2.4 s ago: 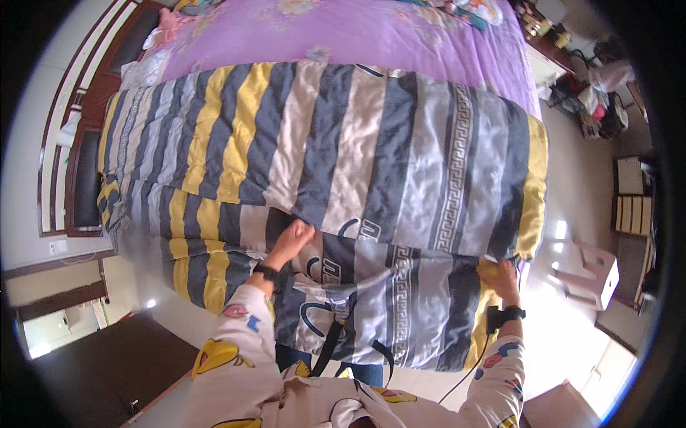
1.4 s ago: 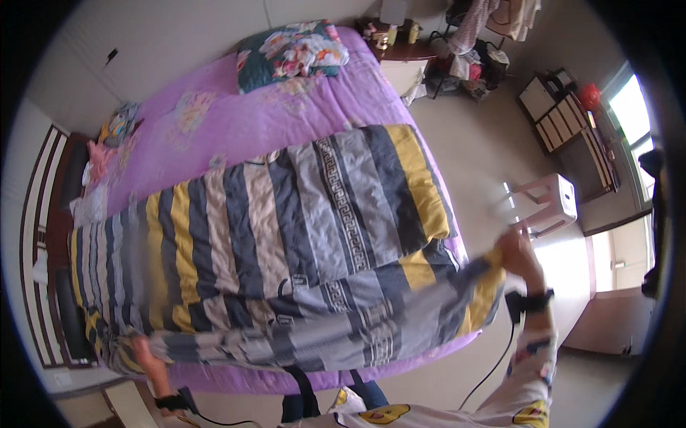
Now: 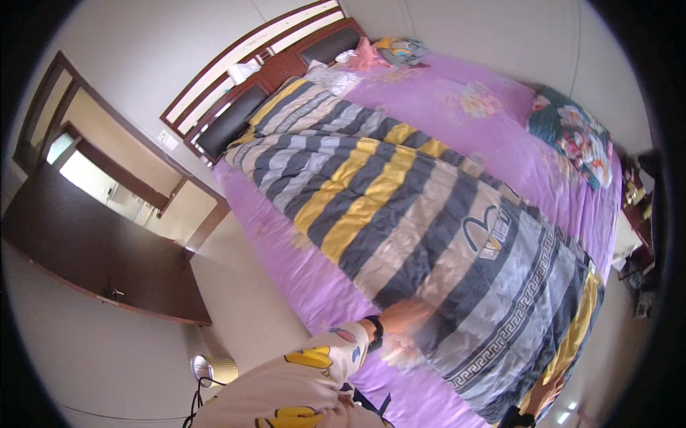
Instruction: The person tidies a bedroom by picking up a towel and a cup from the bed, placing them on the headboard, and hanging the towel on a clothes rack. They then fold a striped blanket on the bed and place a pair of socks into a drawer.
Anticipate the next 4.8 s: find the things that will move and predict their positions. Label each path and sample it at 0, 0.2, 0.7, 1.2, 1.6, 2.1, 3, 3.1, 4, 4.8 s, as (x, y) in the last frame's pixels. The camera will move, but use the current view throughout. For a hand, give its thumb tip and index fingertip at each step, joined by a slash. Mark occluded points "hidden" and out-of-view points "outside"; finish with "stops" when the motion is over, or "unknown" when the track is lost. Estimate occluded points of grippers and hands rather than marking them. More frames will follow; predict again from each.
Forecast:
gray and yellow striped blanket: (418, 230) (410, 194) (410, 194) (410, 194) (410, 194) (287, 140) (268, 131) (249, 117) (304, 133) (264, 122)
left hand: (410, 330)/(431, 309) (389, 330)/(407, 308) (249, 260)/(250, 255) (217, 199)/(218, 198) (216, 169)/(220, 166) (253, 154)/(256, 140) (193, 144)/(193, 139) (196, 134)/(196, 129) (252, 128)/(251, 125) (207, 117)/(213, 118)
right hand: (545, 378)/(566, 370) (529, 369)/(544, 361) (322, 269)/(336, 258) (291, 226)/(305, 220) (259, 152)/(270, 142) (247, 187)/(258, 182) (272, 165)/(280, 159) (274, 134)/(273, 135) (307, 180)/(313, 189) (268, 178)/(269, 178)

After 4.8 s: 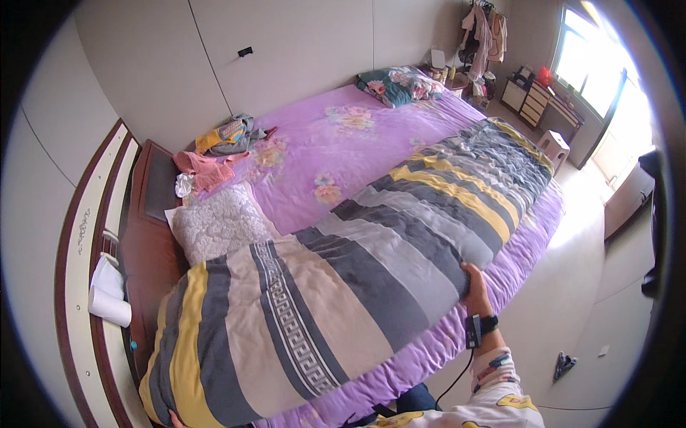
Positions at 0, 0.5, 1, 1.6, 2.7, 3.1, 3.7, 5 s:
gray and yellow striped blanket: (359, 262) (358, 279) (412, 243) (441, 233) (436, 220) (445, 215) (456, 204) (483, 183)
left hand: (174, 414)/(180, 405) outside/(241, 427) (264, 359)/(262, 345) (438, 299)/(427, 281) (423, 239)/(400, 236) (430, 233)/(413, 229) (441, 232)/(430, 220) (490, 215)/(481, 200)
right hand: (462, 264)/(457, 268) (384, 327)/(389, 303) (386, 325)/(372, 319) (494, 273)/(492, 266) (441, 249)/(439, 251) (461, 261)/(457, 262) (472, 254)/(465, 233) (518, 213)/(516, 202)

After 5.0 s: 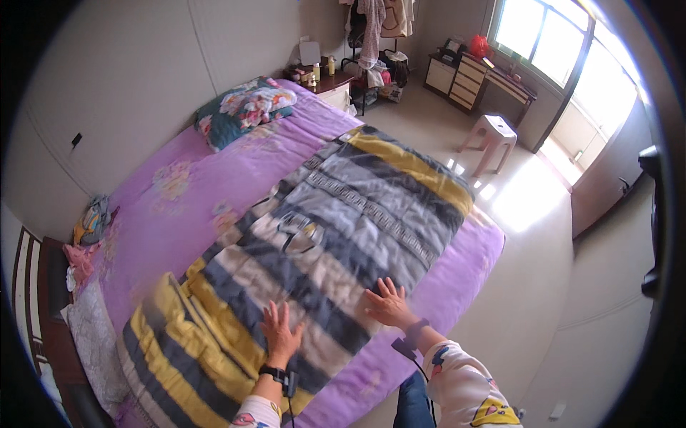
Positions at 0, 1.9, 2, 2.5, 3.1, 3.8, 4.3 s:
gray and yellow striped blanket: (295, 273) (235, 337) (236, 337) (242, 332) (234, 353) (225, 355) (218, 357)
left hand: (303, 325)/(285, 304) (264, 316)/(259, 324) (265, 315)/(262, 321) (253, 314)/(246, 322) (267, 351)/(261, 354) (261, 364)/(254, 362) outside/(263, 426)
right hand: (370, 309)/(371, 287) (347, 335)/(335, 317) (347, 334)/(335, 315) (359, 314)/(346, 293) (365, 293)/(354, 269) (329, 355)/(315, 331) (249, 379)/(250, 355)

